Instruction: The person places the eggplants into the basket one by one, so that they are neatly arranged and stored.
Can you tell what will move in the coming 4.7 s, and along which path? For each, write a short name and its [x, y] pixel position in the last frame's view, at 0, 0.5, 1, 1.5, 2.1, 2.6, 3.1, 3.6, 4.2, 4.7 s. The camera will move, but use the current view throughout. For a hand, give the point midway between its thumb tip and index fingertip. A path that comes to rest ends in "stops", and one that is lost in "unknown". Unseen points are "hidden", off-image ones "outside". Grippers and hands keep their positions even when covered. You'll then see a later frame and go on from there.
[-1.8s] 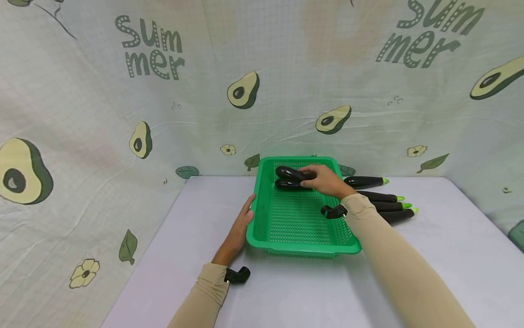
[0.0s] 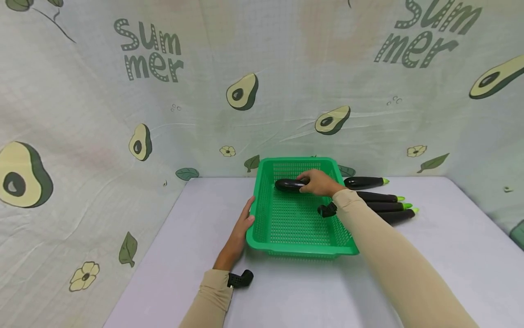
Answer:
right hand: [300, 185] [300, 187] [299, 188] [300, 189] [301, 190] [300, 184] [308, 170] [327, 168] [354, 176] [364, 185]

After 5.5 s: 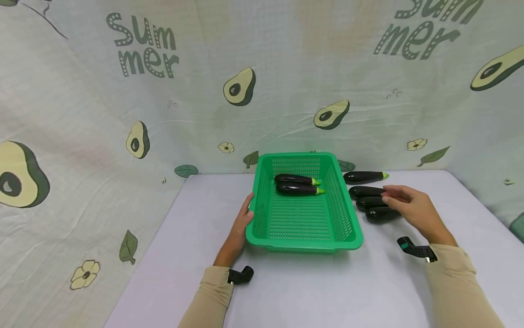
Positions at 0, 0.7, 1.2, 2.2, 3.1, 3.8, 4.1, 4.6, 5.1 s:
dark purple eggplant with green stem: [388, 213] [388, 213] [388, 213] [392, 215] [390, 213] [388, 212] [388, 209] [388, 205] [390, 201]
right hand: [390, 194] [402, 198] [404, 202] [397, 212] [390, 216] [389, 215] [390, 213] [390, 207] [391, 204]

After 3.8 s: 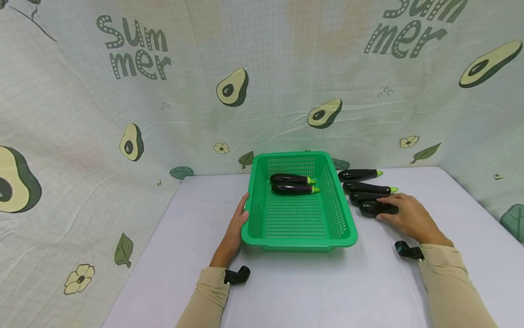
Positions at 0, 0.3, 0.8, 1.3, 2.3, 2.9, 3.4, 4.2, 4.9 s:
dark purple eggplant with green stem: [381, 208] [381, 205] [381, 201] [382, 197] [383, 193] [383, 192] [384, 190] [382, 189] [380, 187]
right hand: [383, 212] [384, 209] [384, 204] [385, 201] [388, 195] [389, 193] [391, 192] [390, 190] [388, 186]

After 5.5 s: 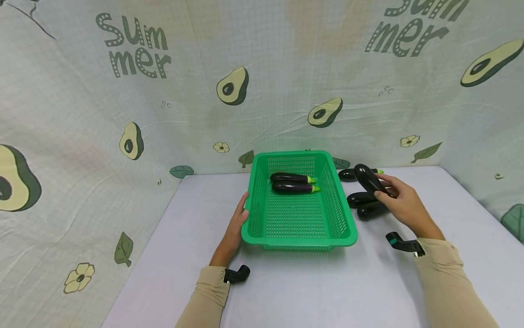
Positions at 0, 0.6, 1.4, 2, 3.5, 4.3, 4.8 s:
dark purple eggplant with green stem: [373, 183] [365, 179] [356, 175] [351, 174] [339, 167] [323, 167] [314, 167]
right hand: [381, 183] [375, 180] [365, 177] [359, 175] [345, 167] [332, 167] [321, 167]

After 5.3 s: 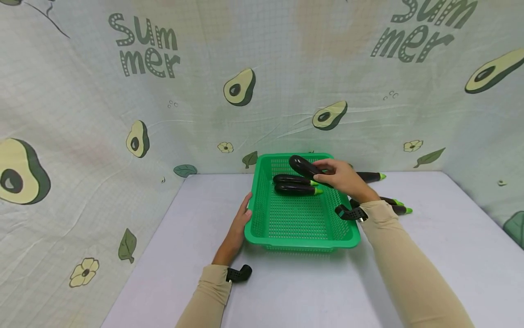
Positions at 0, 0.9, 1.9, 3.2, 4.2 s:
dark purple eggplant with green stem: [309, 170] [297, 174] [292, 183] [295, 193] [297, 199]
right hand: [316, 171] [302, 176] [297, 182] [298, 193] [298, 192]

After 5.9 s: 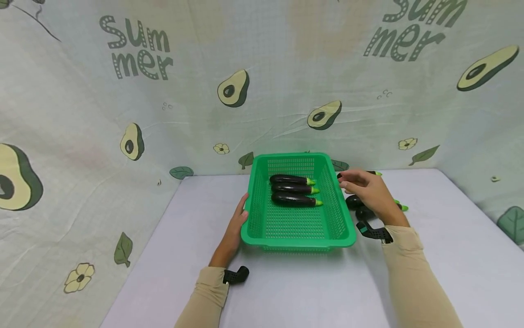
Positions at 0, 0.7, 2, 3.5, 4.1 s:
right hand: [345, 179] [361, 185] [395, 193] [386, 206] [382, 208]

